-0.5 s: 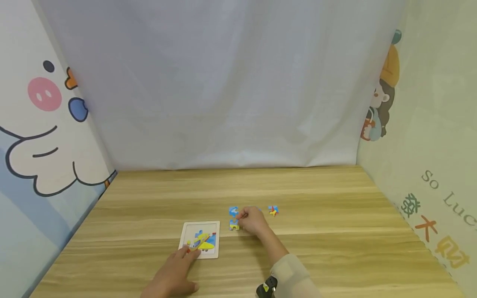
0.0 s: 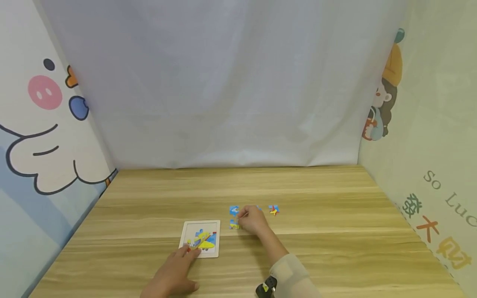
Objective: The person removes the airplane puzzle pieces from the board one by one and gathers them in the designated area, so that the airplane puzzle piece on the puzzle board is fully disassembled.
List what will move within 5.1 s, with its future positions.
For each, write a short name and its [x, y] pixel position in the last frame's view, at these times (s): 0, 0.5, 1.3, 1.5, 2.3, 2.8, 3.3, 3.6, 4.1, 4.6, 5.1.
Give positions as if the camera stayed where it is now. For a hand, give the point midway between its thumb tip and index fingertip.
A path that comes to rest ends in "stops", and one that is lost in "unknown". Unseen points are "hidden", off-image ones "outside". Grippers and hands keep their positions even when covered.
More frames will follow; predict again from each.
yellow and blue fuselage puzzle piece: [201, 236] [201, 236] [201, 236] [201, 236] [200, 236] [200, 237] [200, 235] [200, 232] [203, 231] [222, 227] [235, 226]
right hand: [236, 216] [232, 219] [209, 221] [205, 223] [201, 230] [202, 231] [201, 227] [201, 223] [206, 221] [224, 217] [236, 216]

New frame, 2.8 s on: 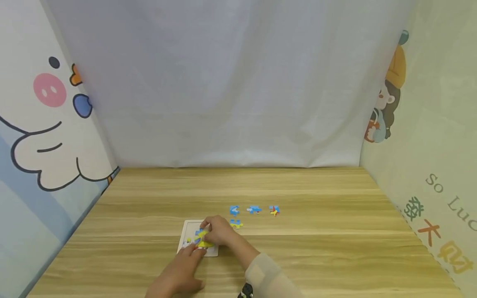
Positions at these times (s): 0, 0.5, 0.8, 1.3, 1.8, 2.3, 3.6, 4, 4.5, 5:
yellow and blue fuselage puzzle piece: [200, 236] [200, 234] [200, 231] [204, 230] [222, 226] [236, 226] [255, 222] stops
left hand: [203, 261] [204, 261] [203, 261] [203, 261] [204, 262] [203, 261] [204, 262] [204, 261] [206, 260] [213, 256]
right hand: [202, 230] [201, 226] [202, 222] [206, 220] [224, 217] [236, 216] [254, 214] [253, 214] [249, 214] [234, 218]

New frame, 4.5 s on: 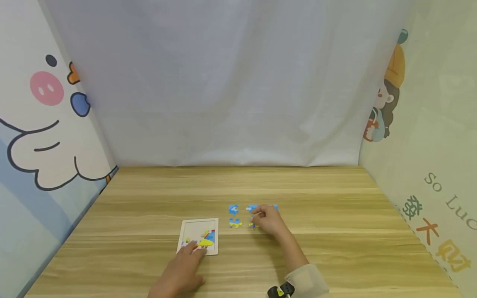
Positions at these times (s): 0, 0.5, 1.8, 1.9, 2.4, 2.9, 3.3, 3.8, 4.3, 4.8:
blue puzzle piece with yellow and red edge: [210, 235] [210, 235] [210, 236] [210, 235] [210, 236] [210, 236] [209, 236] [210, 232] [231, 233] [250, 228]
right hand: [248, 213] [233, 217] [213, 232] [213, 233] [213, 233] [214, 233] [214, 229] [214, 225] [234, 223] [250, 219]

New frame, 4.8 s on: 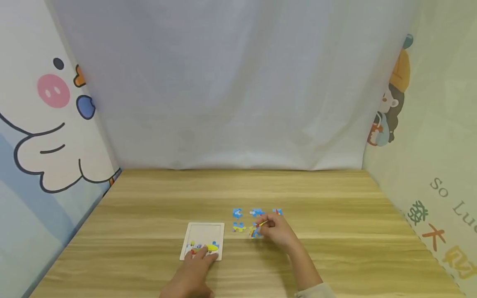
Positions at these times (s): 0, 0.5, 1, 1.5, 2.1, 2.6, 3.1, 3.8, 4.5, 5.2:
blue puzzle piece with yellow and red edge: [254, 232] [273, 228] [279, 225] stops
right hand: [254, 223] [271, 220] [278, 218] [277, 217] [252, 217] [218, 224] [200, 229] [199, 234] stops

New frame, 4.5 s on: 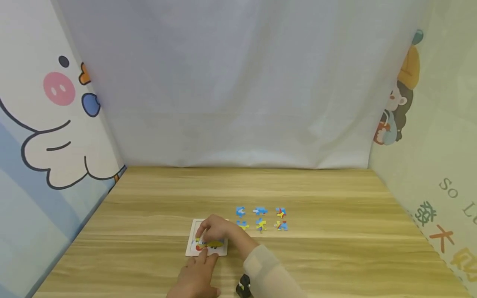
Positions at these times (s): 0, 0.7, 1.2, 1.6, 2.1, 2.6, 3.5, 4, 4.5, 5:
white corner puzzle piece with red nose: [196, 246] [195, 243] [196, 238] [207, 234] [222, 234] [233, 236] [241, 239] stops
right hand: [200, 234] [199, 231] [200, 226] [210, 223] [223, 222] [233, 225] [241, 229] [241, 230] [240, 228] [231, 221]

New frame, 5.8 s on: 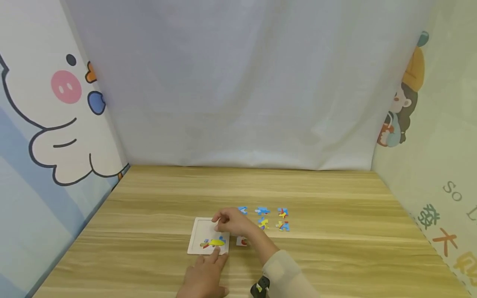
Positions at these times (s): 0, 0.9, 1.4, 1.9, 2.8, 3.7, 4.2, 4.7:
yellow, red and white puzzle piece: [209, 244] [208, 244] [208, 243] [207, 235] [222, 231] [248, 234] [261, 239] [264, 242]
right hand: [214, 221] [209, 233] [208, 233] [207, 226] [222, 221] [250, 225] [260, 231] [264, 233]

